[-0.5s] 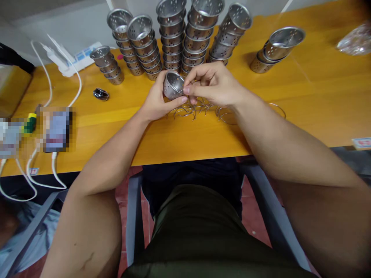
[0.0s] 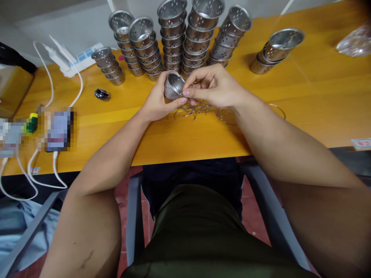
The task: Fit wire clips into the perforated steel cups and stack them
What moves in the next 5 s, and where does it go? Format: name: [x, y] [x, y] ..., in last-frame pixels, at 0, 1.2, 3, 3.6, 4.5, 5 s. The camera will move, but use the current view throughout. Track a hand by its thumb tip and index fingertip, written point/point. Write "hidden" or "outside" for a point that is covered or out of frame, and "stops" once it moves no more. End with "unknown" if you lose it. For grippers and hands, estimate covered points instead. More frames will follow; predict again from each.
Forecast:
perforated steel cup: [174, 86] [177, 84] [301, 24] stops
perforated steel cup: [238, 21] [238, 21] [238, 21] [246, 7] [241, 20] [261, 0]
perforated steel cup: [230, 36] [230, 36] [230, 36] [233, 27] [229, 38] [248, 9]
perforated steel cup: [224, 48] [224, 48] [224, 48] [222, 42] [220, 49] [236, 20]
left hand: [183, 106]/[178, 75] [187, 100]/[176, 63] [184, 103]/[180, 78] stops
right hand: [179, 99]/[185, 94] [176, 106]/[173, 65] [240, 44]/[244, 11] [233, 43]/[233, 38] [220, 51]/[230, 48] [250, 21]/[254, 22]

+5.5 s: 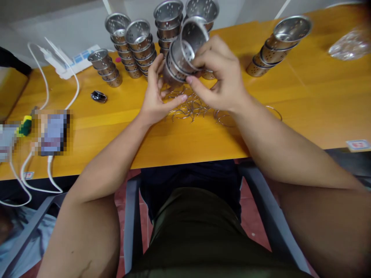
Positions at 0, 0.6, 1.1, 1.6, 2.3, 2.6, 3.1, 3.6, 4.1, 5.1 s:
perforated steel cup: [192, 40] [174, 76] [191, 72] [186, 82] [222, 84] [225, 83] [231, 81] stops
perforated steel cup: [181, 59] [168, 88] [145, 80] [139, 78] [164, 84] [165, 85] [167, 85] [166, 82] [167, 86] [177, 91]
perforated steel cup: [174, 73] [164, 94] [146, 90] [146, 95] [139, 90] stops
curved wire clip: hidden hidden hidden hidden hidden hidden hidden [190, 81] [189, 69] [181, 88]
left hand: [185, 95]/[161, 50] [182, 101]/[171, 75] [156, 95]/[146, 73] [151, 84]/[138, 66] [173, 105]/[161, 68] [172, 105]/[163, 71] [172, 100]/[165, 69] [170, 104]/[160, 71] [173, 111]/[164, 74] [185, 115]/[180, 79]
right hand: [182, 82]/[186, 80] [172, 97]/[178, 96] [188, 80]/[202, 84] [186, 101]/[190, 94] [219, 94]/[227, 93] [201, 96]/[195, 97] [195, 97]/[191, 100] [186, 85]/[195, 83] [179, 76]/[184, 73] [178, 86]/[173, 80]

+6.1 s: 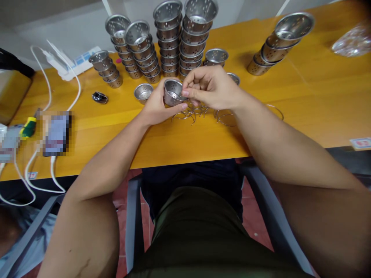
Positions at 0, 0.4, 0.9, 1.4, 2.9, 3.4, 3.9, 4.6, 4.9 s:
perforated steel cup: [174, 92] [174, 91] [172, 88] [188, 85] [275, 82] stops
perforated steel cup: [143, 93] [143, 93] [143, 93] [143, 93] [169, 85] [169, 84] [167, 80] [161, 82] [163, 82]
curved wire clip: [177, 94] [176, 94] [170, 91] hidden hidden hidden hidden hidden hidden
left hand: [182, 111]/[178, 82] [184, 108]/[177, 79] [180, 107]/[171, 72] [184, 116]/[175, 69] [178, 105]/[169, 72] [176, 106]/[168, 69] [174, 100]/[161, 64] [175, 101]/[159, 68] unknown
right hand: [178, 98]/[183, 92] [176, 102]/[178, 89] [181, 103]/[170, 93] [183, 107]/[176, 74] [198, 109]/[198, 111] [198, 109]/[197, 108] [186, 109]/[183, 112] [184, 107]/[184, 107] [181, 111]/[180, 109]

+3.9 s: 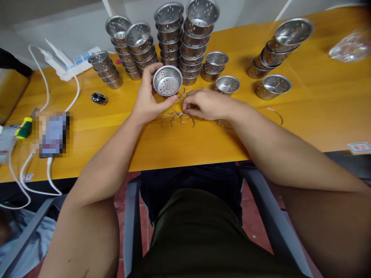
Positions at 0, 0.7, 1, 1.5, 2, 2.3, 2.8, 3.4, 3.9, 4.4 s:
perforated steel cup: [168, 82] [161, 83] [164, 84] [168, 86] [177, 92] [177, 93] [178, 94] [173, 93] [172, 93] [171, 89]
curved wire clip: hidden [181, 106] [180, 107] [186, 74] [183, 83] [183, 84] [179, 92] [176, 96] [174, 96] [169, 91]
right hand: [185, 111]/[183, 114] [184, 109]/[184, 109] [181, 113]/[180, 111] [185, 79]/[191, 74] [174, 85]/[180, 83] [175, 85]/[180, 85] [174, 87]/[177, 89] [176, 98]/[182, 94] [174, 102]/[180, 96] [179, 98]/[173, 92]

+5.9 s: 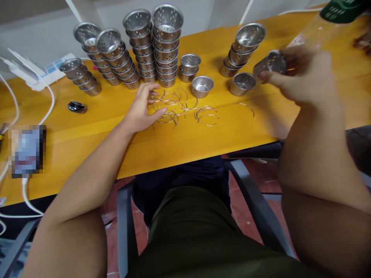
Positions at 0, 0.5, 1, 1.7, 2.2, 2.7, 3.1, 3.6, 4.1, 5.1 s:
perforated steel cup: [202, 86] [202, 86] [194, 79] [145, 91] [146, 93] [144, 91] [143, 89] [150, 94] [155, 95] [156, 98]
perforated steel cup: [284, 63] [248, 78] stops
curved wire clip: hidden hidden hidden hidden hidden [169, 93] [169, 80] [160, 83] [163, 83] [162, 87]
left hand: [166, 114]/[161, 88] [165, 117]/[160, 89] [167, 117]/[161, 89] [158, 104]/[141, 75] [162, 103]/[146, 77] [160, 107]/[143, 76] [155, 104]/[140, 73] [163, 110]/[148, 80] [166, 112]/[155, 80] [168, 113]/[156, 84]

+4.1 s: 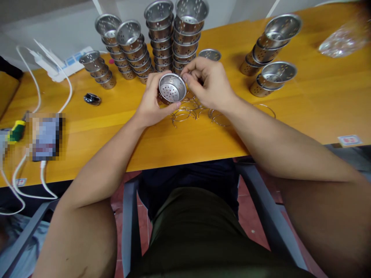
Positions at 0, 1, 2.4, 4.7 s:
curved wire clip: [180, 77] [178, 82] [170, 96] hidden
right hand: [173, 76]/[177, 80] [169, 82]/[169, 79] [164, 101]/[177, 93] [243, 60]/[237, 48]

